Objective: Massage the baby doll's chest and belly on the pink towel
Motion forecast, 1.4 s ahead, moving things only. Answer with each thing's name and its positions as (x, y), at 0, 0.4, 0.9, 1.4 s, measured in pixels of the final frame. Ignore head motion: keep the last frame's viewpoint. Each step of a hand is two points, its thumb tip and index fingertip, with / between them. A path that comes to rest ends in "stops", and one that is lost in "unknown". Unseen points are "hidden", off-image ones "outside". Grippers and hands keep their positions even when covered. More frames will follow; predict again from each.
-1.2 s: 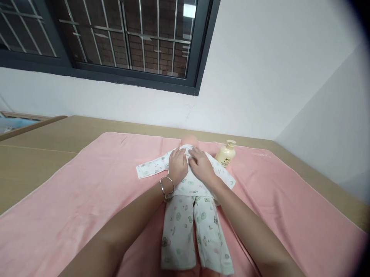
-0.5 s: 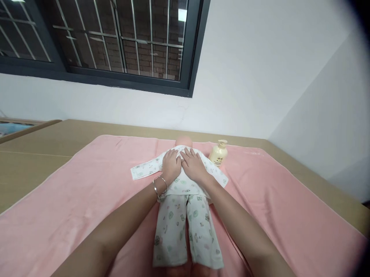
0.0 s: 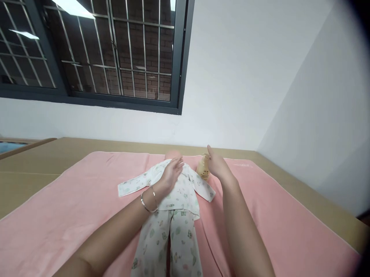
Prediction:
left hand: (178, 159)/(182, 156) (190, 150)/(200, 152) (169, 161)/(177, 161) (156, 154)/(172, 157)
right hand: (210, 158)/(208, 145) (203, 165)/(202, 153) (200, 164)/(200, 156) (163, 162)/(166, 145)

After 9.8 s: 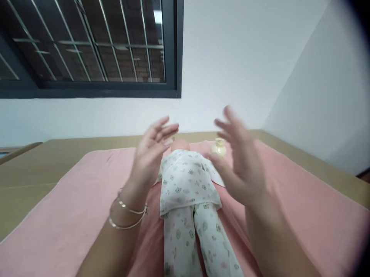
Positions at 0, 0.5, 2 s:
left hand: (171, 138)/(169, 119) (175, 155)/(179, 154) (176, 160)/(179, 155)
right hand: (214, 156)/(219, 122) (178, 164)/(172, 155) (181, 164)/(178, 155)

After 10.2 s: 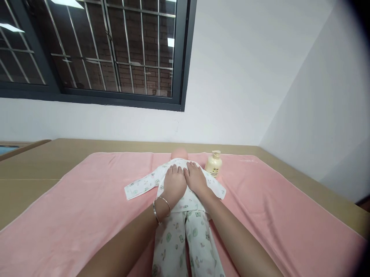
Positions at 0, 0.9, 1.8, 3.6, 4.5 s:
left hand: (180, 174)/(181, 167) (178, 171)/(175, 165) (187, 150)/(200, 153) (161, 153)/(176, 152) (171, 161)/(185, 163)
right hand: (185, 169)/(186, 164) (184, 171)/(186, 166) (205, 159)/(204, 149) (166, 182)/(167, 161) (147, 208)/(163, 168)

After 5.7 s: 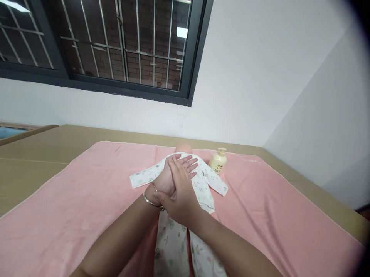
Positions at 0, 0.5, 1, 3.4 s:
left hand: (181, 155)/(192, 154) (180, 155)/(193, 154) (180, 155)/(192, 154) (196, 157)/(203, 152)
right hand: (158, 193)/(168, 160) (159, 195)/(167, 161) (161, 196)/(169, 161) (184, 160)/(186, 146)

